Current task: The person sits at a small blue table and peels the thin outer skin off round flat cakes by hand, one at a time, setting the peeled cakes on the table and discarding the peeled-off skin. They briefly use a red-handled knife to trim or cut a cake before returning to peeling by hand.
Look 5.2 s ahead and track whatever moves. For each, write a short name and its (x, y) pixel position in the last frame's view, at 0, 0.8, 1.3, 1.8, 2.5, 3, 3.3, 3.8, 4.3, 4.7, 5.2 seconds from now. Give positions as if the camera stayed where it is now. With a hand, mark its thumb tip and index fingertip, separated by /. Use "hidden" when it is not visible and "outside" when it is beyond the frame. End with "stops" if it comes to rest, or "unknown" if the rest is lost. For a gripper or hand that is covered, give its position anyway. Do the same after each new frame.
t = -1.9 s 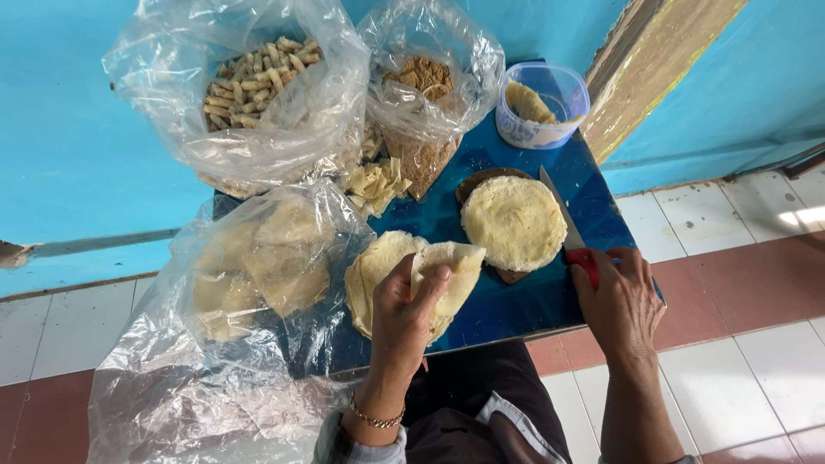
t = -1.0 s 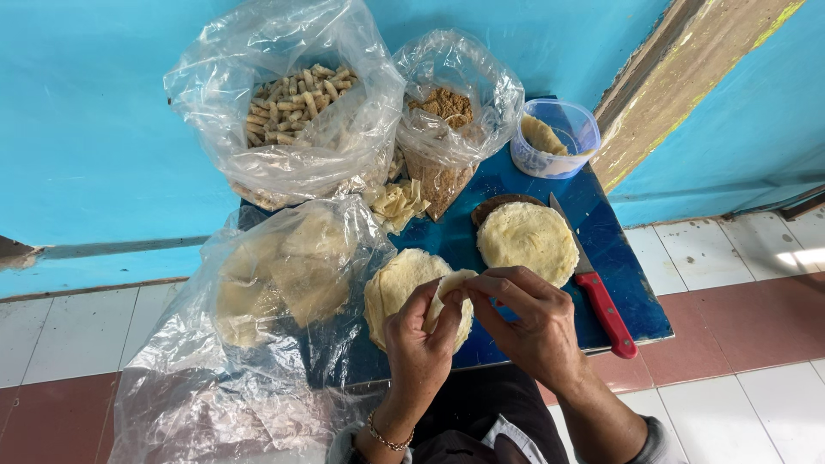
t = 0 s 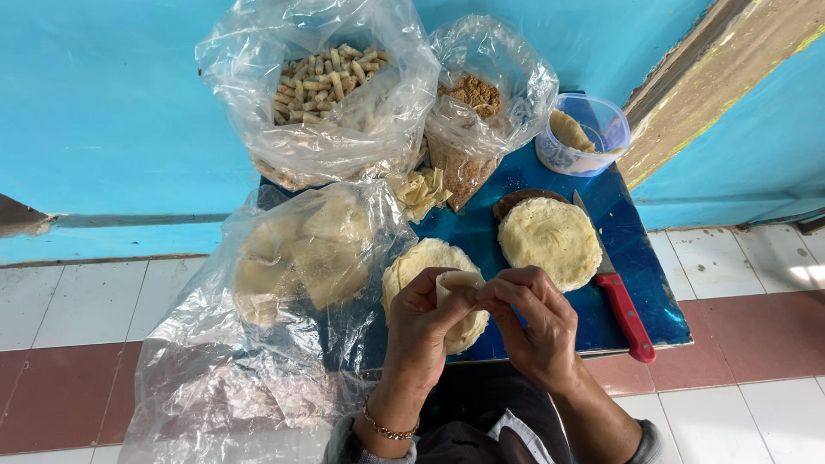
thin round pale pastry sheet: (462, 307) (426, 292) (417, 288) (513, 303) (565, 272) (541, 243) (547, 242) (538, 244) (541, 244) (549, 241) (549, 241)
left hand: (468, 294)/(468, 279) (443, 286)/(440, 263) (407, 269)/(409, 244) (497, 276)/(495, 261) (555, 237)/(560, 215) (531, 206)/(529, 186) (519, 221)/(516, 205) (513, 214)/(510, 202) (513, 211)/(507, 197) (387, 317)/(389, 306) (410, 308)/(398, 312)
right hand: (484, 300)/(487, 292) (480, 242)/(481, 239) (437, 196)/(423, 190) (516, 283)/(511, 275) (577, 246)/(571, 241) (546, 210)/(544, 206) (561, 216)/(560, 208) (550, 209)/(552, 202) (561, 217)/(570, 189) (436, 341)/(432, 323) (448, 314)/(443, 298)

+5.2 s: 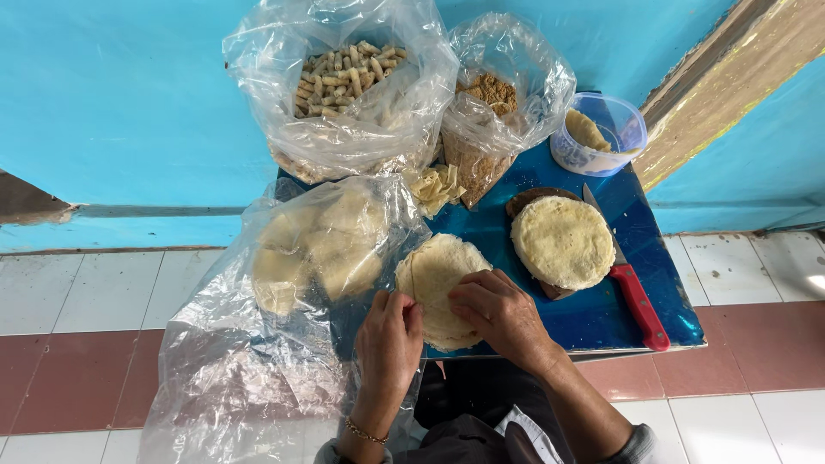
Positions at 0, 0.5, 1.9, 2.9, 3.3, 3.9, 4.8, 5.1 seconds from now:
thin round layered pastry sheet: (441, 284) (447, 282) (451, 285) (460, 285) (494, 282) (584, 285) (493, 312) (499, 305)
left hand: (420, 303)/(409, 307) (414, 297)/(410, 292) (408, 275)/(404, 273) (416, 275)/(413, 265) (408, 276)/(407, 262) (403, 281)/(405, 258) (423, 302)/(469, 285) (458, 319)/(467, 304)
right hand: (458, 310)/(453, 295) (440, 303)/(441, 289) (445, 291)/(449, 282) (462, 284)/(464, 285) (514, 280)/(514, 283) (617, 276)/(616, 276) (531, 301)/(528, 281) (534, 299)/(531, 296)

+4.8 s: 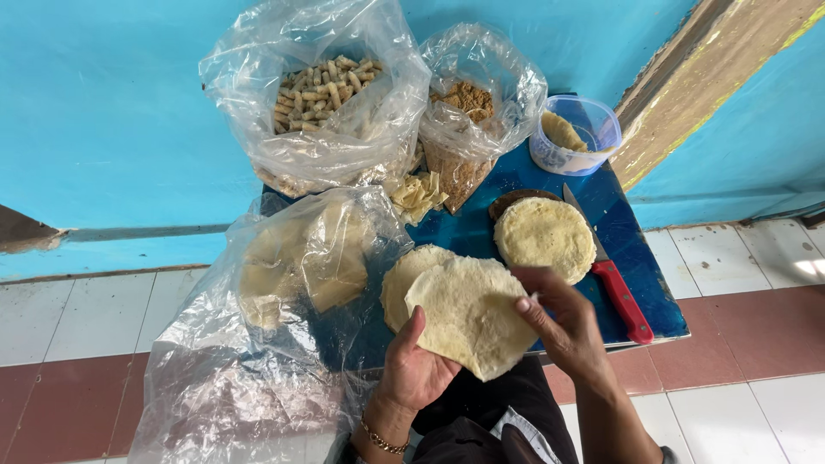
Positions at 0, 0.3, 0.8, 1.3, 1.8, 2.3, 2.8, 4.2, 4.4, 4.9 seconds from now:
thin round layered pastry sheet: (473, 314) (478, 307) (497, 304) (475, 383) (459, 361) (471, 362) (465, 353) (461, 341) (462, 349) (463, 352)
left hand: (413, 308)/(458, 289) (448, 324)/(457, 308) (496, 346)/(467, 293) (475, 366)/(489, 319) (462, 337)/(468, 327) (472, 341)/(473, 330) (451, 332)/(455, 318) (451, 328)/(452, 321) (458, 326)/(461, 318) (459, 334)/(461, 326)
right hand: (519, 302)/(515, 282) (522, 299)/(519, 297) (525, 288)/(516, 280) (516, 355)/(502, 312) (497, 332)/(509, 313) (484, 334)/(491, 321) (502, 336)/(492, 333) (516, 312)/(525, 296) (479, 332)/(490, 313) (484, 330)/(484, 320)

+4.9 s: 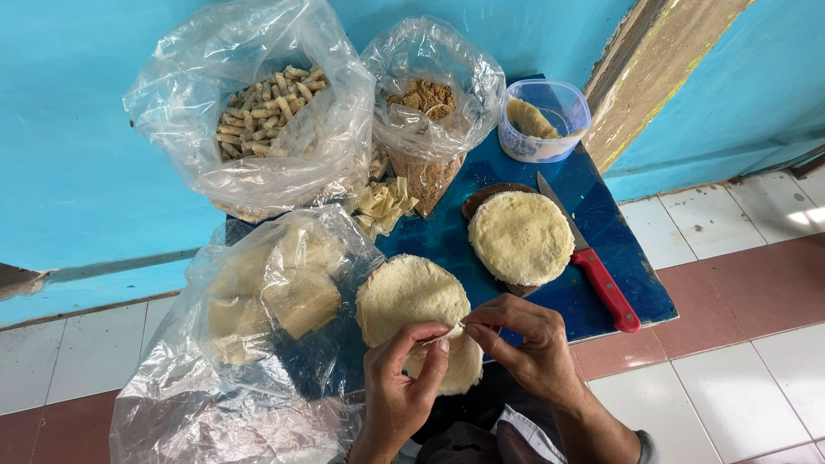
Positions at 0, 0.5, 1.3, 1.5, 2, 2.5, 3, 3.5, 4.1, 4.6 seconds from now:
thin round layered pastry sheet: (450, 358) (436, 333) (448, 332) (440, 326) (435, 320) (431, 328) (435, 324) (430, 334) (426, 341) (424, 357)
left hand: (444, 341)/(446, 331) (418, 314)/(422, 297) (451, 349)/(438, 323) (446, 353)/(438, 332) (441, 345)/(444, 331) (425, 338)/(426, 319) (432, 344)/(434, 341) (419, 343)/(422, 340) (416, 331)/(421, 330) (407, 339)/(407, 337)
right hand: (470, 333)/(469, 323) (449, 363)/(468, 337) (462, 335)/(467, 329) (450, 347)/(463, 335) (448, 361)/(464, 343) (466, 343)/(469, 334) (472, 333)/(465, 335) (467, 347)/(479, 337) (462, 338)/(472, 335) (488, 300)/(478, 298)

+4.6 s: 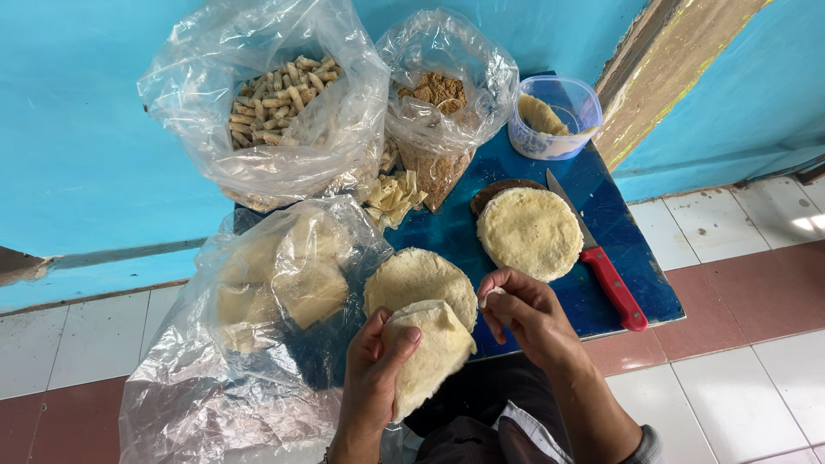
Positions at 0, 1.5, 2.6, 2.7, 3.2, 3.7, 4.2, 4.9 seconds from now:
thin round layered pastry sheet: (429, 351) (416, 325) (438, 334) (437, 333) (442, 331) (449, 335) (442, 332) (444, 319)
left hand: (412, 333)/(412, 330) (399, 319)/(396, 315) (426, 315)/(428, 303) (427, 316)/(425, 309) (438, 329)/(431, 326) (427, 332)/(424, 328) (424, 332)/(428, 337) (444, 342)/(440, 334)
right hand: (494, 296)/(484, 294) (433, 324)/(420, 285) (428, 376)/(450, 334) (433, 369)/(453, 336) (461, 348)/(464, 341) (474, 332)/(475, 331) (467, 332)/(470, 329) (455, 343)/(455, 339)

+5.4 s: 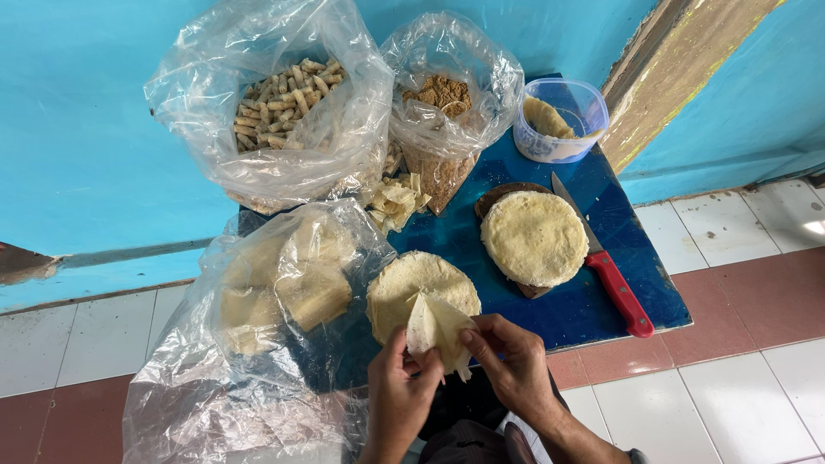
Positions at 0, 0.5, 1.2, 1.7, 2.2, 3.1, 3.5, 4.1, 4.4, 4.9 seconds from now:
thin round layered pastry sheet: (437, 330) (437, 329) (447, 327) (453, 335) (452, 321) (457, 331) (463, 318) (442, 297) (426, 295) (424, 310)
left hand: (437, 350)/(433, 337) (430, 345)/(427, 330) (443, 343)/(455, 331) (414, 337)/(420, 327) (456, 347)/(448, 323) (390, 346)/(382, 316) (402, 324)/(396, 305) (438, 316)/(446, 305) (405, 317)/(413, 298) (407, 353)/(402, 339)
right hand: (468, 338)/(465, 334) (451, 349)/(454, 338) (457, 344)/(470, 331) (490, 320)/(490, 306) (464, 337)/(461, 311) (531, 301)/(526, 285) (543, 294)/(536, 273) (450, 278)/(449, 257) (438, 353)/(459, 308) (455, 347)/(451, 330)

